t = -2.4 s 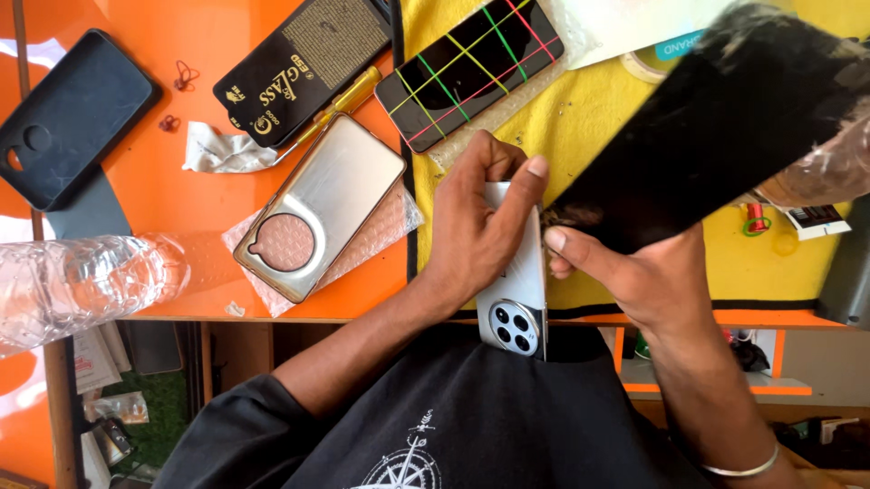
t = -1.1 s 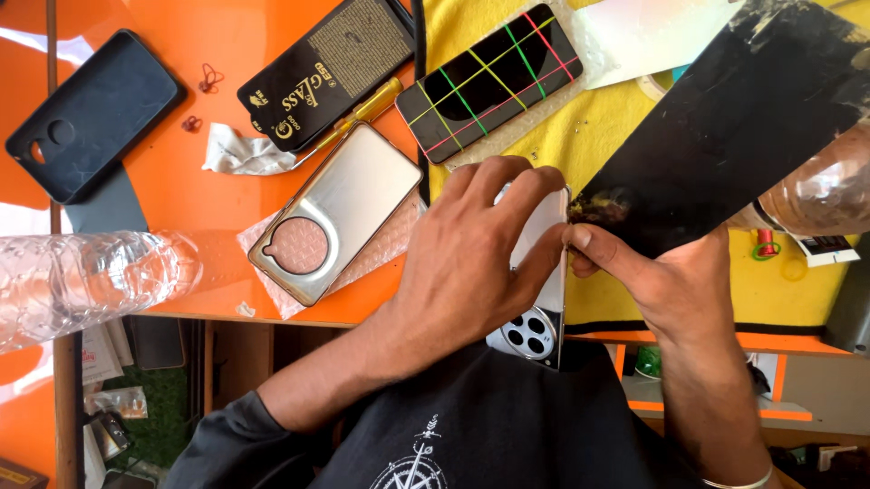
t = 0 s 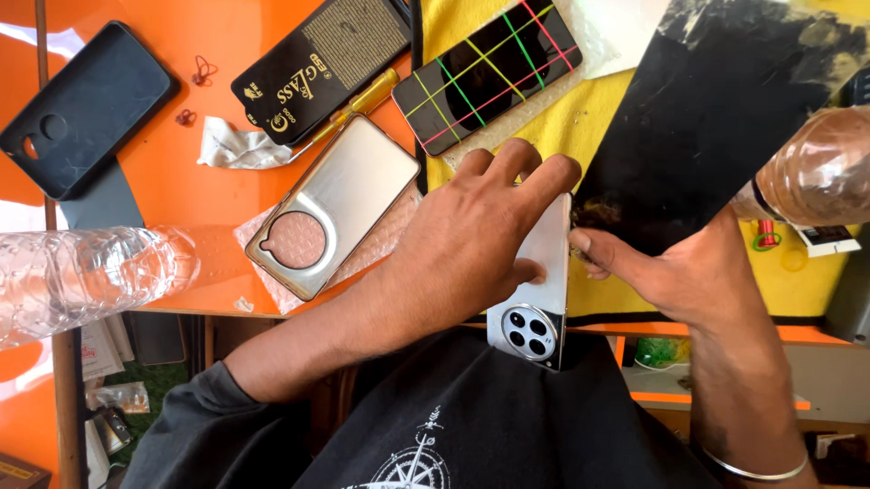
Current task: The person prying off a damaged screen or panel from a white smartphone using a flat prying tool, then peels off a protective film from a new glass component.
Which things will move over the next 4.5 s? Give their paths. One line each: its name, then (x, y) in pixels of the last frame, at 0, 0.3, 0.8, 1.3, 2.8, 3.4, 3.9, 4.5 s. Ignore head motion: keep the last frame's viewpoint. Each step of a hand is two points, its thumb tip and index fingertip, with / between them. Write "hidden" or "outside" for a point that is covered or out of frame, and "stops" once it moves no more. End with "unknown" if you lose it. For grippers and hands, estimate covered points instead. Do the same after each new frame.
white smartphone: (534, 278) (535, 280) (532, 281) (538, 276) (543, 269) (544, 274) (548, 267) (549, 266)
flat black prying sheet: (714, 115) (715, 133) (716, 146) (730, 146) (712, 166) (728, 204) (726, 227) (731, 261)
left hand: (532, 278)/(566, 178) (533, 274)/(563, 182) (535, 273)/(562, 181) (535, 271)/(560, 178) (543, 265)/(566, 180) stops
right hand: (575, 234)/(596, 213) (579, 250)/(600, 206) (578, 262)/(596, 218) (576, 244)/(598, 209) (574, 262)/(600, 221) (573, 285)/(599, 250) (573, 290)/(582, 278) (580, 297)/(591, 271)

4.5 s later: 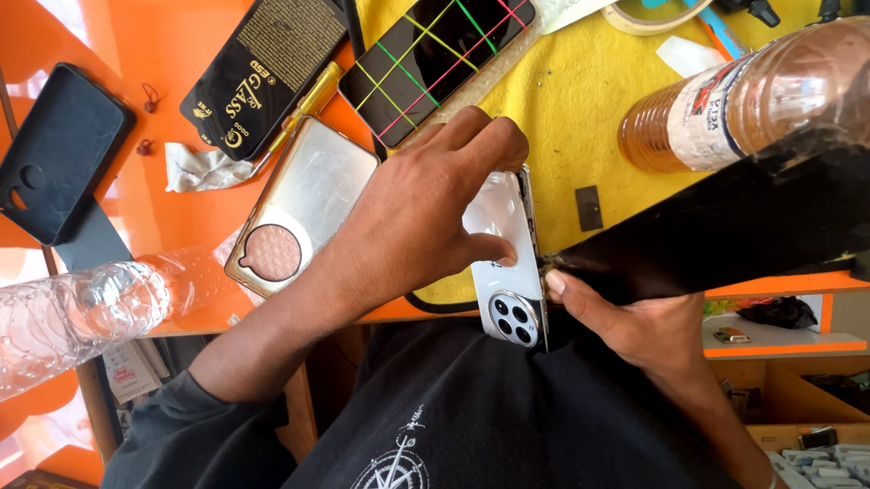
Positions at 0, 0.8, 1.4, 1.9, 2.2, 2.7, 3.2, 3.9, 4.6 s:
flat black prying sheet: (727, 224) (724, 208) (725, 224) (723, 245) (729, 247) (728, 258) (722, 241) (727, 250) (720, 293)
right hand: (559, 282)/(570, 252) (559, 280)/(570, 263) (555, 283)/(570, 266) (556, 292)/(572, 275) (560, 296)/(573, 275) (559, 296)/(568, 275) (561, 299)/(570, 277) (561, 302)/(570, 284) (556, 308)/(562, 291)

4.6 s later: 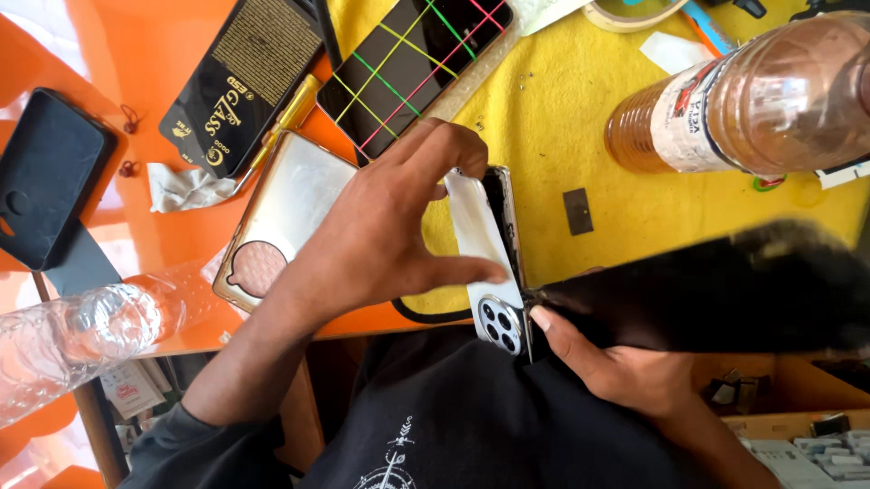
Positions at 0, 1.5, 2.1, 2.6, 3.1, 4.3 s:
white smartphone: (491, 264) (478, 255) (472, 265) (480, 259) (480, 255) (486, 252)
flat black prying sheet: (714, 292) (667, 192) (672, 209) (694, 236) (685, 225) (645, 190)
left hand: (500, 274)/(480, 163) (499, 246)/(457, 156) (502, 252)/(456, 158) (495, 248)/(463, 157) (493, 239)/(468, 154) (512, 243)/(470, 150)
right hand: (546, 312)/(552, 294) (538, 307)/(544, 272) (535, 307)/(535, 272) (534, 300)/(535, 267) (531, 282)/(545, 242) (525, 296)/(532, 267)

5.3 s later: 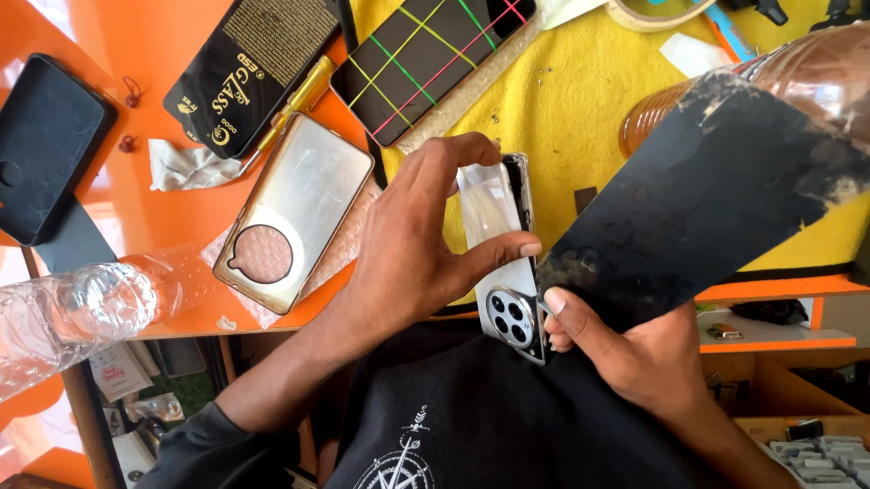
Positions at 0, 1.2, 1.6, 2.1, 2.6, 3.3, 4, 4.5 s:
flat black prying sheet: (700, 204) (719, 268) (711, 276) (712, 284) (704, 295) (698, 312) (707, 303) (698, 423)
left hand: (537, 251)/(487, 152) (529, 240)/(479, 151) (528, 235)/(477, 150) (522, 228)/(475, 149) (517, 222)/(472, 146) (521, 219)/(473, 145) (514, 216)/(468, 141) (508, 214)/(459, 137)
right hand: (557, 295)/(562, 293) (563, 327)/(569, 304) (565, 334)/(572, 309) (569, 339)/(571, 315) (568, 341)/(572, 320) (569, 352)/(569, 331) (572, 353)/(575, 335) (609, 353)/(634, 334)

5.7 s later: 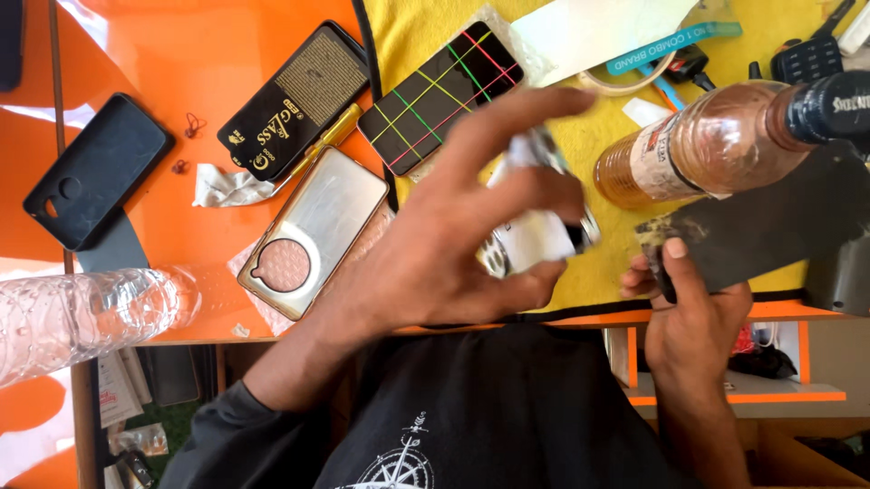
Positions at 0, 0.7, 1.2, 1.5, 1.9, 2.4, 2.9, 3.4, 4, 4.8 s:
white smartphone: (537, 217) (580, 284) (533, 259) (535, 243) (518, 257) (525, 264) (529, 247) (526, 254) (527, 250) (536, 252)
flat black prying sheet: (761, 224) (786, 193) (720, 223) (731, 216) (694, 231) (703, 237) (718, 217) (707, 228) (707, 225) (716, 232)
left hand: (544, 259)/(556, 205) (526, 341)/(599, 340) (599, 441)/(660, 408) outside (279, 403)/(347, 359) (333, 342)/(402, 332) (350, 306)/(397, 306) (396, 297)/(404, 302) (515, 372)/(519, 325) (555, 325)/(625, 244)
right hand: (673, 242)/(669, 236) (676, 279)/(650, 213) (668, 277)/(615, 235) (649, 254)/(603, 215) (636, 268)/(603, 230) (639, 270)/(621, 225) (645, 259)/(621, 233) (642, 263)/(619, 224) (656, 257)/(610, 215) (670, 267)/(629, 208)

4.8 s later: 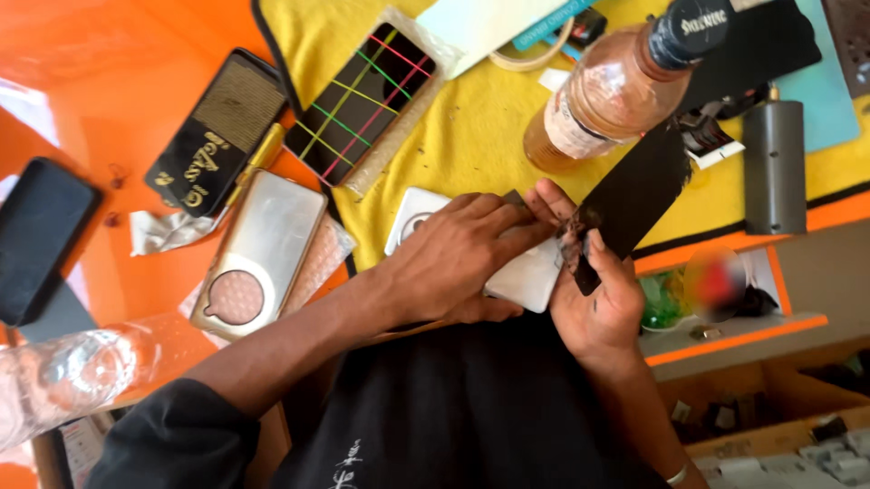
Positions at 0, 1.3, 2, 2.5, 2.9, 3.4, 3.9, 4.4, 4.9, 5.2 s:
white smartphone: (476, 251) (477, 234) (473, 242) (474, 245) (476, 250) (471, 254) (438, 262) (431, 265) (425, 261) (418, 267)
flat black prying sheet: (632, 197) (702, 202) (691, 166) (671, 167) (669, 175) (633, 204) (592, 222) (586, 233) (572, 230) (566, 238)
left hand: (510, 318)/(555, 226) (527, 290)/(549, 192) (521, 297)/(543, 201) (503, 311)/(540, 217) (510, 315)/(546, 221) (507, 335)/(523, 233) (493, 343)/(478, 259) (473, 344)/(465, 261) (463, 343)/(457, 261) (450, 350)/(458, 270)
right hand: (597, 239)/(554, 192) (580, 248)/(580, 253) (583, 219)/(587, 218) (581, 235)/(578, 226) (572, 242)/(570, 235) (571, 242)/(565, 234) (540, 264)/(535, 238) (520, 282)/(513, 275) (511, 278)/(502, 280) (507, 282)/(492, 276)

